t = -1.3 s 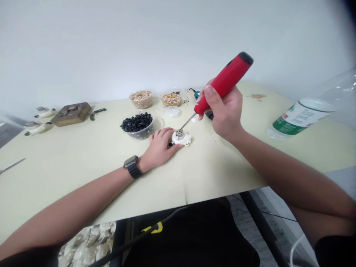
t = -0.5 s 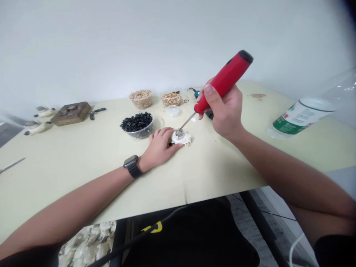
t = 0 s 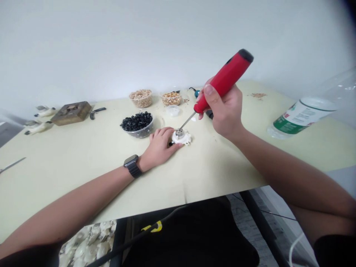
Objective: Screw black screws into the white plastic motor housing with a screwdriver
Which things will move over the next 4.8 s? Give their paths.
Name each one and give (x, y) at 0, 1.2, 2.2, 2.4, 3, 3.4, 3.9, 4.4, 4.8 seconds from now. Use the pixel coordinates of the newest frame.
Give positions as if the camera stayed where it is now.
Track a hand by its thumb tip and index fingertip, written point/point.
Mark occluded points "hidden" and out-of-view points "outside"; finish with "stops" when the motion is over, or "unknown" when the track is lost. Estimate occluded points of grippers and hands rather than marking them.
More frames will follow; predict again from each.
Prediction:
red-handled screwdriver: (220, 83) (216, 87) (214, 88) (214, 89) (214, 89) (211, 92) (209, 97) (221, 85) (220, 86)
right hand: (203, 86)/(205, 93) (204, 83)/(205, 91) (205, 80)/(205, 91) (207, 78)/(205, 91) (208, 73)/(205, 91) (209, 75)/(205, 93) (212, 76)/(207, 95) (216, 72)/(213, 86) (214, 71)/(213, 87)

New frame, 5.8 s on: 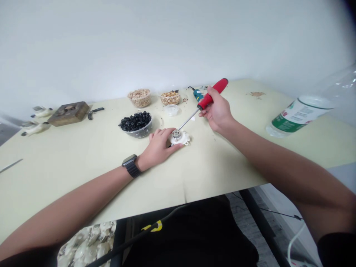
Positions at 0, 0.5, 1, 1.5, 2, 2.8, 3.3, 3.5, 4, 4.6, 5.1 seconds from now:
red-handled screwdriver: (209, 97) (207, 99) (211, 94) (210, 95) (212, 93) (212, 93) (211, 93) (211, 94) (211, 93) (213, 91) (213, 92)
left hand: (183, 144)/(177, 131) (183, 144)/(177, 131) (182, 142)/(178, 132) (178, 138)/(175, 129) (171, 130)/(171, 124) (176, 136)/(173, 125) (176, 136)/(173, 125) (179, 139)/(175, 125) (185, 145)/(177, 125) (165, 140)/(169, 123) (176, 137)/(174, 126)
right hand: (209, 78)/(207, 97) (207, 79)/(205, 99) (213, 72)/(209, 93) (208, 75)/(207, 95) (212, 73)/(209, 93) (213, 70)/(209, 92) (212, 71)/(209, 92) stops

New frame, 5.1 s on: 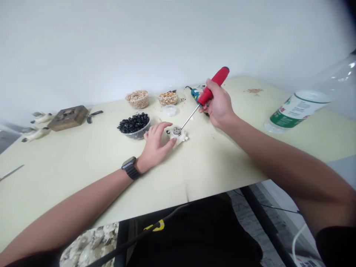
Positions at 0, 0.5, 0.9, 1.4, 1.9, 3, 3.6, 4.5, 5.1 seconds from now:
red-handled screwdriver: (210, 90) (210, 91) (209, 92) (204, 94) (202, 93) (202, 93) (208, 89) (212, 88) (203, 93)
left hand: (174, 138)/(173, 126) (177, 140)/(173, 127) (166, 133)/(169, 125) (167, 133)/(169, 125) (162, 128)/(166, 124) stops
right hand: (207, 72)/(206, 91) (208, 71)/(205, 90) (206, 74)/(205, 91) (198, 79)/(200, 95) (190, 85)/(196, 93) (188, 87)/(195, 93) (196, 85)/(200, 92) (202, 81)/(202, 88) (193, 90)/(195, 92)

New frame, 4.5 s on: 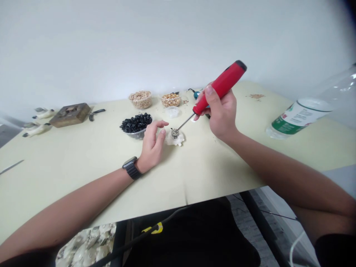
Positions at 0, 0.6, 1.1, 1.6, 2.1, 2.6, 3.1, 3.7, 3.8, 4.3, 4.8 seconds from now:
red-handled screwdriver: (216, 91) (207, 96) (218, 90) (212, 93) (217, 91) (218, 88) (212, 93) (219, 87) (217, 88) (218, 88) (200, 101)
right hand: (207, 85)/(207, 91) (199, 93)/(199, 95) (210, 82)/(209, 89) (202, 86)/(204, 98) (210, 84)/(206, 91) (205, 87)/(208, 93) (204, 86)/(203, 94) (206, 84)/(210, 91) (203, 86)/(208, 92) (205, 84)/(207, 92) (187, 106)/(190, 103)

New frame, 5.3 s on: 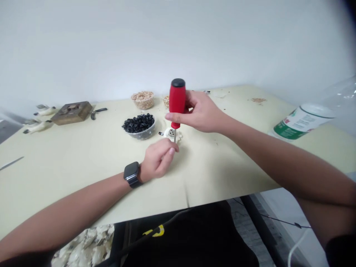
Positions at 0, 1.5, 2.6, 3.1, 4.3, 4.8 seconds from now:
red-handled screwdriver: (177, 105) (183, 99) (179, 98) (177, 99) (179, 103) (186, 84)
white plastic motor housing: (172, 135) (178, 138) (167, 135) (177, 143) (183, 135) (178, 141)
left hand: (172, 150)/(179, 154) (183, 159)/(176, 169) stops
right hand: (163, 123)/(177, 113) (174, 114)/(187, 104) (172, 110)/(179, 105) (170, 112)/(177, 107) (171, 117)/(181, 109) (175, 99)/(184, 94)

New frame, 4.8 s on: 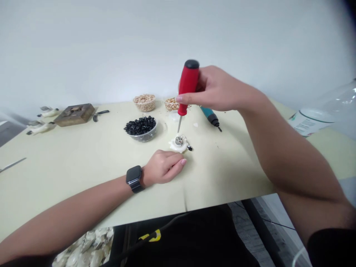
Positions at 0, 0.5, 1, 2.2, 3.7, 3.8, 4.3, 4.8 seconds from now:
red-handled screwdriver: (187, 89) (234, 94) (222, 109) (208, 118) (197, 127) (196, 128) (188, 137) (188, 137)
white plastic motor housing: (179, 144) (180, 144) (178, 141) (176, 142) (183, 149) (184, 152) stops
left hand: (184, 161)/(175, 171) (184, 151)/(182, 137) (173, 153)/(180, 134) (169, 150)/(162, 143) (175, 151)/(174, 151) stops
right hand: (177, 103)/(185, 98) (228, 93)/(230, 88) (223, 109)/(220, 104) (212, 120)/(207, 112) (194, 135)/(193, 126) (192, 137)/(191, 129) (186, 153)/(185, 141) (186, 153)/(184, 141)

